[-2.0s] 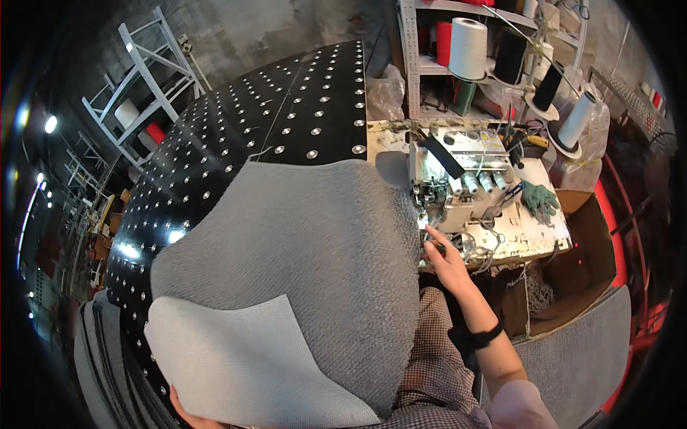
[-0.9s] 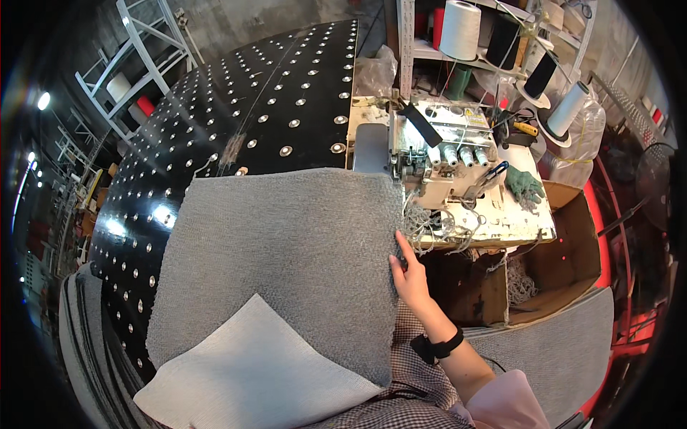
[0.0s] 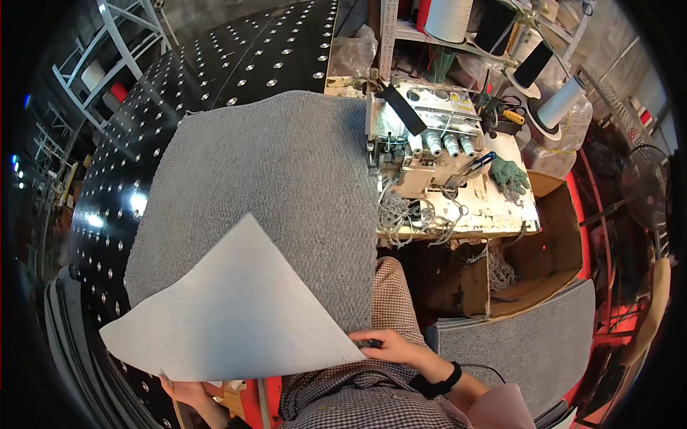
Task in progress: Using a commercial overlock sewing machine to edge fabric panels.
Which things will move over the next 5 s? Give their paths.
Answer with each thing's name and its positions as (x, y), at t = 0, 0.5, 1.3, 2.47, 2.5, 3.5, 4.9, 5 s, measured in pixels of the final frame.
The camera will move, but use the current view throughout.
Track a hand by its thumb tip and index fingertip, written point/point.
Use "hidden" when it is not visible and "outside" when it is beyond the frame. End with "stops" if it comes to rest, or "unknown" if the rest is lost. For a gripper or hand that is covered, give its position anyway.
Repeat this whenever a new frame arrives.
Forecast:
gray fabric mat with white backing: (258, 231) (261, 212) (284, 191) (303, 133) (304, 132) (272, 121) (245, 235) (247, 224)
small dark thread snips: (370, 343) (371, 344) (373, 344) (384, 230) (384, 228) (387, 230) (378, 268) (381, 272)
left hand: (162, 372)/(164, 355) (152, 333)/(161, 311) (166, 249)/(170, 245) (201, 129)/(207, 131) (202, 127)/(208, 129) (169, 147)/(173, 146) (226, 379)/(225, 349) (226, 375)/(224, 343)
right hand: (361, 353)/(349, 337) (360, 377)/(350, 363) (350, 360)/(340, 336) (372, 227)/(383, 202) (373, 224)/(383, 199) (374, 228)/(382, 197) (361, 268)/(358, 246) (361, 273)/(357, 252)

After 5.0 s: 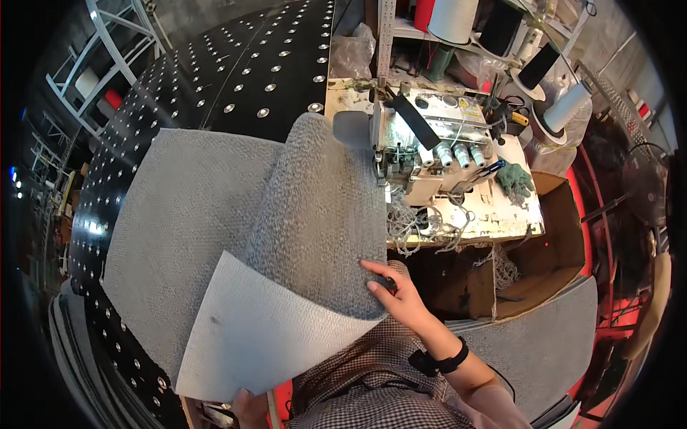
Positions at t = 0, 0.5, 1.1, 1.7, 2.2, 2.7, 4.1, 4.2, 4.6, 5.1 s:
gray fabric mat with white backing: (252, 241) (260, 221) (255, 205) (272, 160) (269, 133) (269, 127) (300, 136) (276, 152) (258, 209) (264, 296)
small dark thread snips: (390, 284) (391, 300) (393, 268) (395, 236) (394, 220) (422, 259) hidden hidden (380, 202) (394, 207)
left hand: (240, 392)/(236, 360) (167, 358)/(177, 336) (172, 290)/(177, 281) (177, 216)/(181, 210) (181, 168)/(182, 163) (130, 205)/(147, 203) (301, 113)/(300, 115) (249, 141)/(248, 143) (119, 255)/(128, 249) outside/(172, 409)
right hand: (370, 286)/(365, 265) (367, 316)/(358, 295) (372, 270)/(371, 243) (382, 231)/(389, 206) (386, 220)/(389, 196) (414, 256)/(414, 236) (360, 247)/(365, 211) (355, 232)/(359, 198) (366, 201)/(371, 177) (381, 208)/(377, 192)

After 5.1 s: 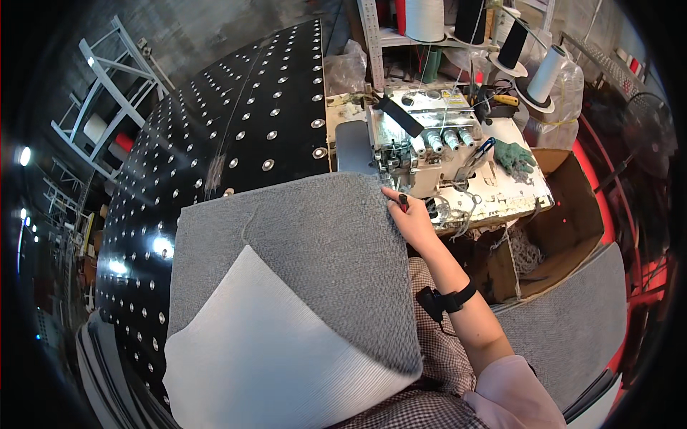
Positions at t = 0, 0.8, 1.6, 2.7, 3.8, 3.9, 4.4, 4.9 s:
gray fabric mat with white backing: (290, 295) (289, 270) (297, 239) (307, 209) (317, 155) (316, 145) (315, 129) (275, 143)
small dark thread snips: (403, 202) (416, 343) hidden (416, 349) (406, 234) (406, 228) (415, 219) (469, 234)
left hand: outside/(203, 418) (229, 414)/(222, 389) (196, 349)/(205, 321) (225, 276)/(230, 272) (244, 178)/(248, 174) (243, 171)/(246, 165) (246, 132)/(248, 125) (204, 192)/(205, 183)
right hand: (390, 204)/(385, 191) (403, 350)/(393, 329) (403, 385)/(394, 367) (396, 366)/(386, 345) (388, 234)/(395, 206) (390, 230)/(399, 200) (401, 215)/(400, 196) (462, 232)/(466, 204)

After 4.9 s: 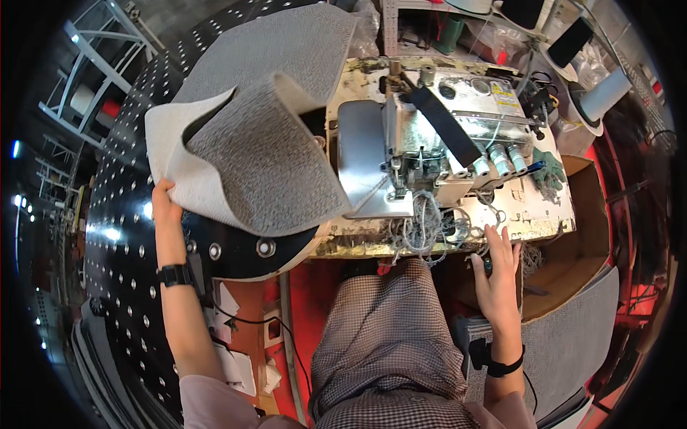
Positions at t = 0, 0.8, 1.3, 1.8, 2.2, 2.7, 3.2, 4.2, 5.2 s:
gray fabric mat with white backing: (258, 118) (225, 154) (242, 162) (242, 161) (245, 164) (225, 175) (203, 257) (634, 331) (580, 414)
small dark thread snips: (487, 265) (359, 272) (352, 250) (350, 251) (357, 250) (357, 253) (373, 140) hidden outside
left hand: (173, 184)/(175, 171) (304, 272)/(316, 265) (331, 268)/(314, 248) (329, 267)/(311, 244) (329, 266)/(314, 244) (232, 382)/(217, 363) (156, 402)/(154, 397) (510, 342)/(483, 277) (512, 356)/(506, 350)
right hand: (479, 260)/(490, 229) (366, 276)/(361, 274) (359, 240)/(353, 264) (359, 242)/(353, 264) (349, 248)/(352, 274) (344, 255)/(333, 261) (348, 145)/(350, 124) unknown

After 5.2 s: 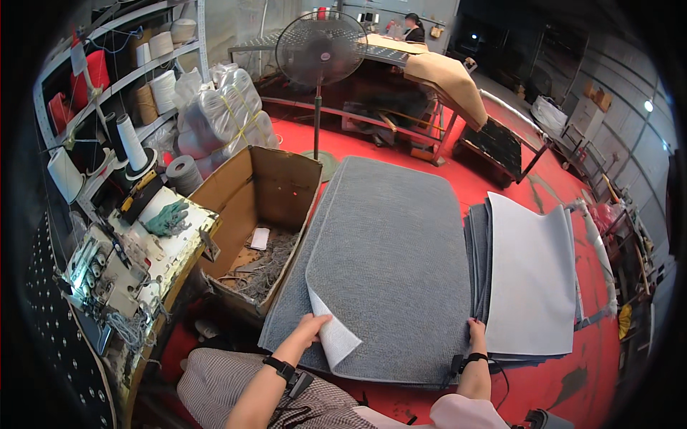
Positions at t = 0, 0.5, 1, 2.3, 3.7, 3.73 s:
gray fabric mat with white backing: (392, 263) (372, 271) (326, 256) stops
small dark thread snips: (476, 321) (468, 313) (390, 271) hidden (80, 376) (76, 366)
left hand: (315, 318)/(315, 319) (295, 319)/(295, 317) (233, 353)/(225, 346) unknown
right hand: (457, 318)/(456, 318) (459, 315)/(461, 311) (393, 277)/(390, 268) (189, 404)/(185, 408) (87, 382)/(74, 372) (80, 372)/(67, 360)

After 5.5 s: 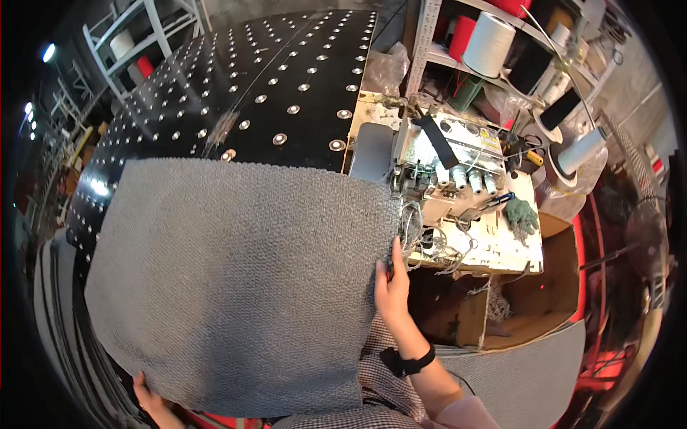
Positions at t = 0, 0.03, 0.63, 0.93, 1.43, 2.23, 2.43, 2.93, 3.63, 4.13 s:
gray fabric mat with white backing: (242, 279) (244, 277) (263, 247) (264, 228) (272, 197) (300, 142) (305, 132) (284, 131) (270, 197) (263, 245)
small dark thread snips: (390, 271) (392, 276) (397, 273) (401, 261) (404, 262) (404, 244) (407, 240) (428, 261) (224, 344) (411, 217)
left hand: (147, 378)/(140, 367) (145, 374)/(141, 364) (135, 323)/(144, 318) (138, 298)/(146, 293) (147, 246)/(152, 242) (169, 182)/(172, 177) (174, 164)/(178, 162) (161, 162)/(164, 158) (132, 345)/(134, 306) (139, 359)/(148, 341)
right hand: (382, 260)/(400, 235) (383, 269)/(402, 244) (384, 270)/(399, 247) (390, 255)/(404, 233) (392, 255)/(403, 234) (396, 237)/(400, 222) (398, 234)/(405, 216) (418, 255)/(426, 233) (231, 357)/(213, 340) (397, 213)/(405, 191)

